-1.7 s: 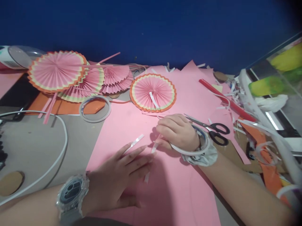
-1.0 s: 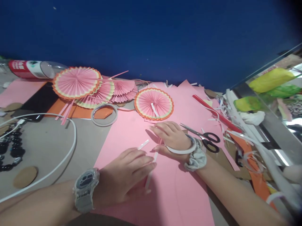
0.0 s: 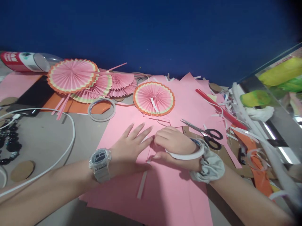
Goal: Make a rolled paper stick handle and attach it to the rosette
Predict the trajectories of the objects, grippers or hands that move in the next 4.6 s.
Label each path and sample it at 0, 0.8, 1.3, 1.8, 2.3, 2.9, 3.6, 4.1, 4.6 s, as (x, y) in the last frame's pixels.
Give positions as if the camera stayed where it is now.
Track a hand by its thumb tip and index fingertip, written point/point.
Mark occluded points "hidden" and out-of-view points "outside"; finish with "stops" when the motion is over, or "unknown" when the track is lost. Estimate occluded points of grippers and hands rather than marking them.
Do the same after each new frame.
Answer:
double-sided tape roll with blue print: (185, 149) (179, 151) (180, 154) (180, 154) (180, 155) (182, 155) (180, 154) (180, 155) (180, 152)
left hand: (154, 166)/(154, 137) (156, 171)/(154, 137) stops
right hand: (151, 159)/(156, 149) (148, 149)/(152, 151) (149, 148)/(152, 149) (149, 147)/(153, 148) (149, 147)/(152, 148) (151, 149)/(152, 151) stops

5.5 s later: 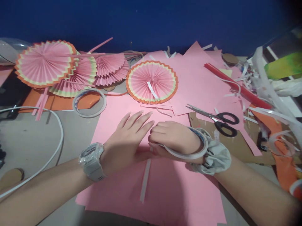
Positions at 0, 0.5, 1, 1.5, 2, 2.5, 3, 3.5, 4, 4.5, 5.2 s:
pink paper stick with white tape: (149, 164) (148, 165) (148, 166) (148, 166) (147, 166) (149, 166) (149, 165) (149, 165) (152, 168) (154, 168) (154, 166)
double-sided tape roll with blue print: (186, 145) (185, 146) (188, 146) (188, 142) (188, 140) (185, 141) (184, 138) (185, 136) (187, 139) stops
left hand: (157, 152)/(155, 123) (156, 153)/(156, 122) (156, 154)/(157, 125) (158, 156)/(157, 126) (157, 156)/(156, 124) (158, 157)/(154, 121) (157, 157)/(157, 124) (158, 158)/(157, 127) (153, 167)/(153, 127) (159, 213)/(162, 159) (155, 209)/(163, 159)
right hand: (153, 141)/(154, 146) (150, 141)/(154, 144) (151, 144)/(153, 143) (151, 142)/(156, 137) (154, 141)/(159, 142) (151, 137)/(155, 132) (150, 136)/(154, 135) (149, 134)/(157, 132) (151, 139)/(160, 135) (151, 138)/(160, 136) (150, 136)/(161, 132)

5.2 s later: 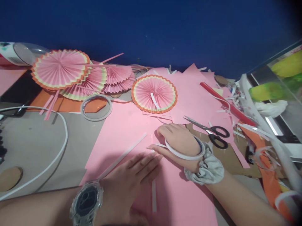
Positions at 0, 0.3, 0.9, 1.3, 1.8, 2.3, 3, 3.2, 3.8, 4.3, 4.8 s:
pink paper stick with white tape: (153, 173) (153, 173) (154, 172) (154, 171) (153, 171) (154, 171) (154, 170) (153, 170) (146, 159) (149, 161) (146, 168)
double-sided tape roll with blue print: (185, 148) (185, 145) (183, 141) (180, 141) (180, 138) (180, 139) (179, 135) (179, 135) (190, 157) (186, 144) (193, 152)
left hand: (152, 217)/(162, 166) (152, 215)/(161, 166) (153, 216)/(161, 166) (153, 213)/(162, 167) (152, 210)/(162, 167) (153, 212)/(162, 167) (154, 214)/(163, 167) (153, 212)/(163, 167) (151, 164)/(147, 153) (153, 160)/(149, 173) (159, 167)/(161, 175)
right hand: (151, 143)/(161, 140) (151, 142)/(163, 137) (151, 143)/(156, 135) (148, 139)/(157, 136) (148, 137)/(157, 135) (148, 137)/(157, 136) (147, 135)/(159, 131) (147, 135)/(158, 131) (158, 161)/(154, 146) (156, 141)/(156, 138) (159, 153)/(152, 148)

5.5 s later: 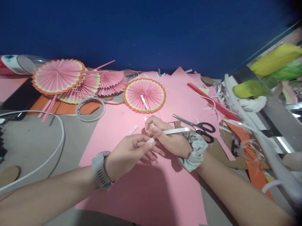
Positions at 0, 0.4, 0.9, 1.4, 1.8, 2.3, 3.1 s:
pink paper stick with white tape: (142, 151) (145, 147) (133, 168) (133, 172) (141, 175) (135, 184) (151, 172)
double-sided tape roll with blue print: (176, 131) (176, 132) (170, 129) (164, 130) (162, 129) (167, 143) (159, 147)
left hand: (157, 141)/(157, 147) (155, 139)/(158, 148) (155, 141)/(155, 150) (157, 145)/(154, 148) (160, 154)/(155, 157) (163, 172)/(161, 180) (159, 168)/(163, 178)
right hand: (150, 125)/(149, 133) (148, 126)/(148, 130) (152, 124)/(144, 134) (160, 112)/(144, 121) (163, 102)/(136, 113) (167, 107)/(134, 125) (209, 135)/(203, 130)

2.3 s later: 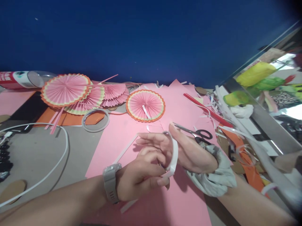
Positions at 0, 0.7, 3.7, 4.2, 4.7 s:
pink paper stick with white tape: (144, 193) (158, 180) (162, 158) (158, 157) (158, 155)
double-sided tape roll with blue print: (171, 153) (163, 156) (163, 139) (161, 137) (161, 136)
black-handled scissors: (194, 134) (196, 134) (177, 161) stops
left hand: (170, 180)/(167, 188) (165, 176)/(170, 186) (160, 161)/(173, 156) (161, 154)/(168, 160) (159, 154)/(167, 160)
right hand: (169, 120)/(140, 136) (207, 142)/(202, 137) (185, 170)/(182, 164) (186, 168)/(187, 163) unknown

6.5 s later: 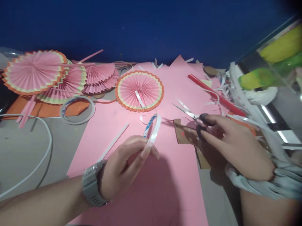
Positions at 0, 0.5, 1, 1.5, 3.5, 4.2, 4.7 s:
pink paper stick with white tape: (146, 151) (127, 182) (154, 170) (126, 180) (176, 125) (145, 109) (151, 101)
double-sided tape roll with blue print: (152, 131) (147, 137) (149, 145) (163, 127) (154, 138) (154, 138) hidden
left hand: (150, 150)/(160, 159) (148, 155)/(159, 168) (154, 170)/(160, 180) (145, 148)/(151, 162) (145, 143)/(146, 162) (145, 141)/(147, 159) (144, 141)/(149, 157)
right hand: (202, 130)/(200, 121) (210, 121)/(206, 117) (159, 154)/(162, 163) (166, 135)/(163, 135) (223, 114)/(230, 95) (152, 145)/(137, 134) (154, 145)/(141, 130)

